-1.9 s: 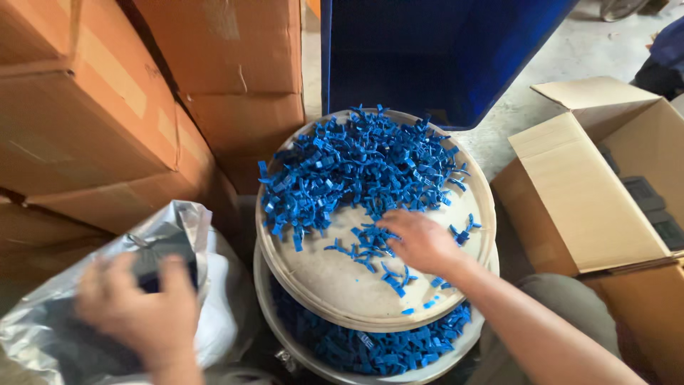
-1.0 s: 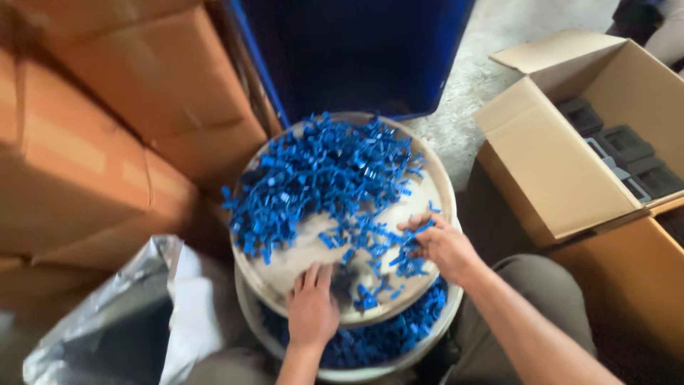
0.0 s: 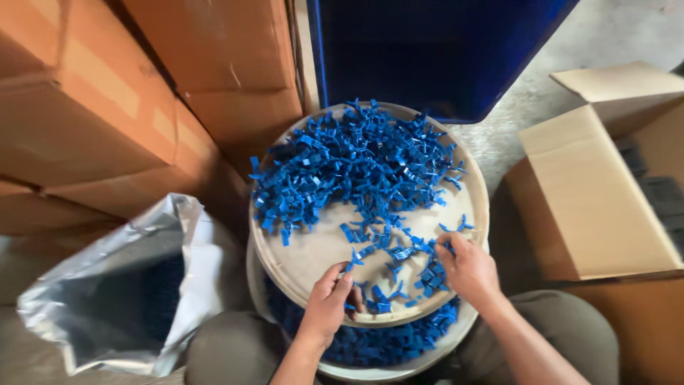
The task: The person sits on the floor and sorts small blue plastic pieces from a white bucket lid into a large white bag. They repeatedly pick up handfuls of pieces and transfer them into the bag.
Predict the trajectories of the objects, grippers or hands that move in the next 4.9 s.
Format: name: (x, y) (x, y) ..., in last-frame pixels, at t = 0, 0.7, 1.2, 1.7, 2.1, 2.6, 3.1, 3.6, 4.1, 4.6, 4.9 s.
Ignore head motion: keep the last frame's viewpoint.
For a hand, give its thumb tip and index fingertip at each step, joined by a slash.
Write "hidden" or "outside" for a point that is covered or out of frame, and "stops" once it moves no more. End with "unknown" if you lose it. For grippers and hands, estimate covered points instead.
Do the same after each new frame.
handful of small blue plastic pieces: (351, 267) (354, 281) (370, 294) (371, 297) (345, 283) (361, 280) (360, 286) hidden hidden hidden (363, 276)
left hand: (348, 277)/(356, 270) (367, 281)/(365, 279) (388, 305)/(376, 295) (380, 297)/(382, 302) (347, 275)/(356, 274) (366, 280)/(364, 277) (364, 287)/(368, 281) (386, 275)/(394, 277) unknown
right hand: (438, 251)/(442, 247) (408, 273)/(407, 270) (385, 286)/(387, 279) (387, 286)/(384, 279) (406, 259)/(400, 257) (384, 290)/(391, 278) (363, 314)/(355, 293) (386, 310)/(384, 299) unknown

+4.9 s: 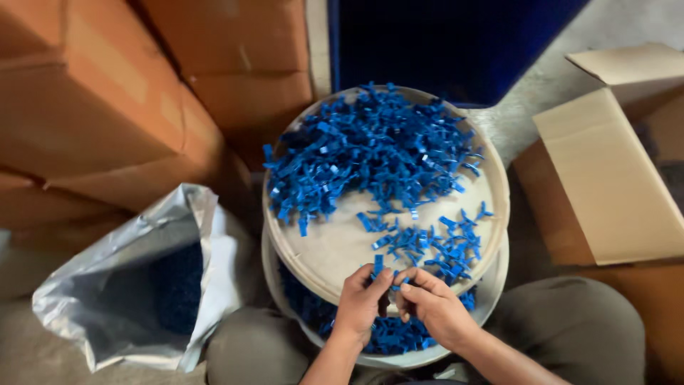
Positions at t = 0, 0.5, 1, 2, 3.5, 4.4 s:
handful of small blue plastic pieces: (379, 274) (380, 288) (364, 296) (369, 294) (355, 282) (350, 284)
left hand: (386, 276)/(389, 280) (389, 286)/(380, 283) (364, 274)/(362, 279) (367, 273)/(373, 286) (360, 266)/(365, 270) (333, 266)/(353, 267)
right hand: (406, 286)/(398, 284) (418, 295)/(422, 287) (435, 262)/(433, 254) (411, 271)/(417, 264) (391, 244)/(388, 235) (367, 274)/(353, 259)

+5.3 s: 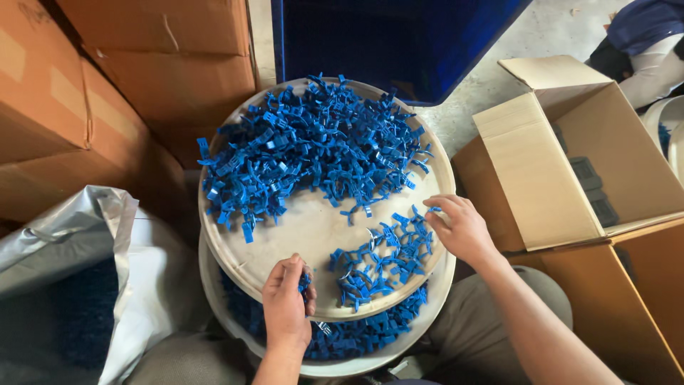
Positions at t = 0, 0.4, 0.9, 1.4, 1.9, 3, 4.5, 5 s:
handful of small blue plastic pieces: (305, 282) (300, 285) (296, 280) (274, 288) (265, 287) (273, 282) (275, 281) (282, 279)
cluster of blue plastic clips: (383, 260) (377, 274) (332, 284) (283, 304) (258, 307) (301, 308) (284, 320) (297, 320)
left hand: (295, 257)/(303, 267) (284, 263)/(297, 270) (283, 261)/(292, 265) (255, 266)/(268, 267) (240, 265)/(260, 267) (254, 261)/(268, 265) (260, 263)/(267, 263) (267, 259)/(275, 261)
right hand: (427, 216)/(427, 204) (400, 250)/(400, 227) (371, 281)/(370, 249) (351, 320)/(336, 311) (357, 302)/(351, 280) (342, 294)/(338, 268) (328, 299)/(328, 281) (349, 302)/(340, 283)

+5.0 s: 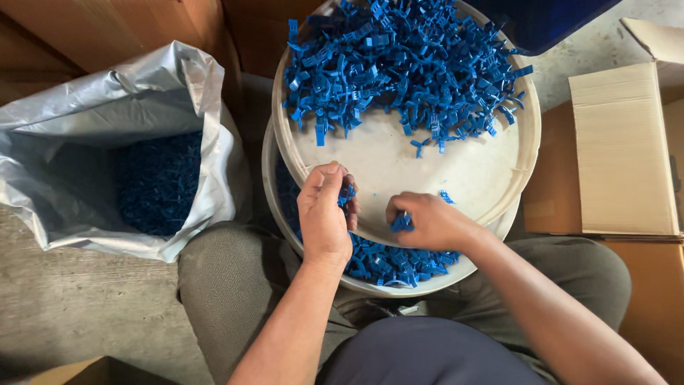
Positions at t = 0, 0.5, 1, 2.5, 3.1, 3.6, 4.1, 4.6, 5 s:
handful of small blue plastic pieces: (346, 195) (344, 196) (350, 201) (353, 199) (350, 211) (334, 225) (95, 161) hidden hidden
left hand: (336, 169)/(342, 175) (336, 171)/(342, 175) (342, 177)/(348, 182) (344, 173)/(351, 180) (341, 185)/(349, 190) (320, 196)/(330, 202) (84, 137)/(94, 142) unknown
right hand: (397, 239)/(391, 220) (403, 248)/(398, 231) (405, 245)/(408, 206) (426, 286)/(418, 276) (368, 290)/(359, 270) (400, 274)/(396, 248) (415, 290)/(401, 271) (502, 155)/(520, 135) (502, 112)/(516, 88)

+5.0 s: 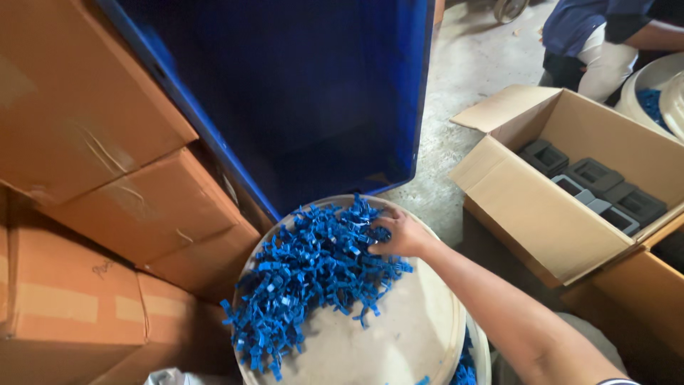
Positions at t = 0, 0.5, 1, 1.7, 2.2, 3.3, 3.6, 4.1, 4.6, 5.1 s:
bunch of blue plastic clips: (369, 237) (348, 311) (343, 343) (328, 346) stops
right hand: (373, 255)/(374, 230) (379, 338)/(372, 313) (390, 332)/(388, 315) outside/(356, 383) (381, 347)/(381, 332) outside/(370, 382) outside (415, 321)/(400, 308) (400, 332)/(396, 325) outside/(366, 376)

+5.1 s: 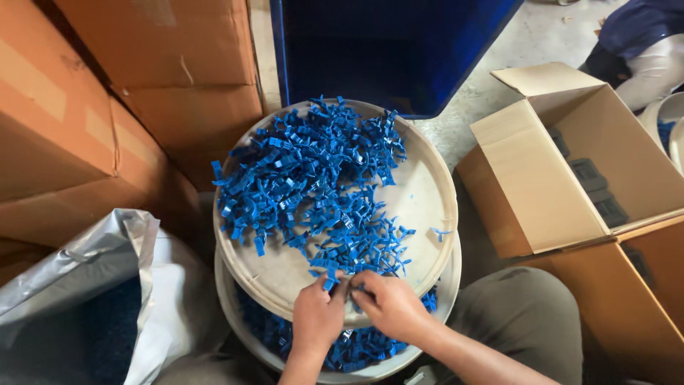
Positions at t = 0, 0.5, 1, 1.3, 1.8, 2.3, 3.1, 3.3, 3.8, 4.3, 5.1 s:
left hand: (345, 281)/(341, 279) (342, 280)/(349, 284) (328, 277)/(333, 274) (361, 282)/(357, 271) (338, 281)/(338, 272) (334, 286)/(335, 274) (373, 315)/(369, 316) (353, 285)/(355, 291) (326, 273)/(329, 281) (330, 279)/(334, 280) (345, 281)/(338, 286)
right hand: (355, 297)/(355, 281) (378, 266)/(372, 262) (413, 248)/(404, 234) (392, 273)/(390, 262) (371, 285)/(371, 276) (395, 239)/(384, 224) (352, 294)/(362, 282) (361, 272)/(374, 275) (389, 260)/(392, 257) (405, 237)/(396, 233) (360, 298)/(361, 293)

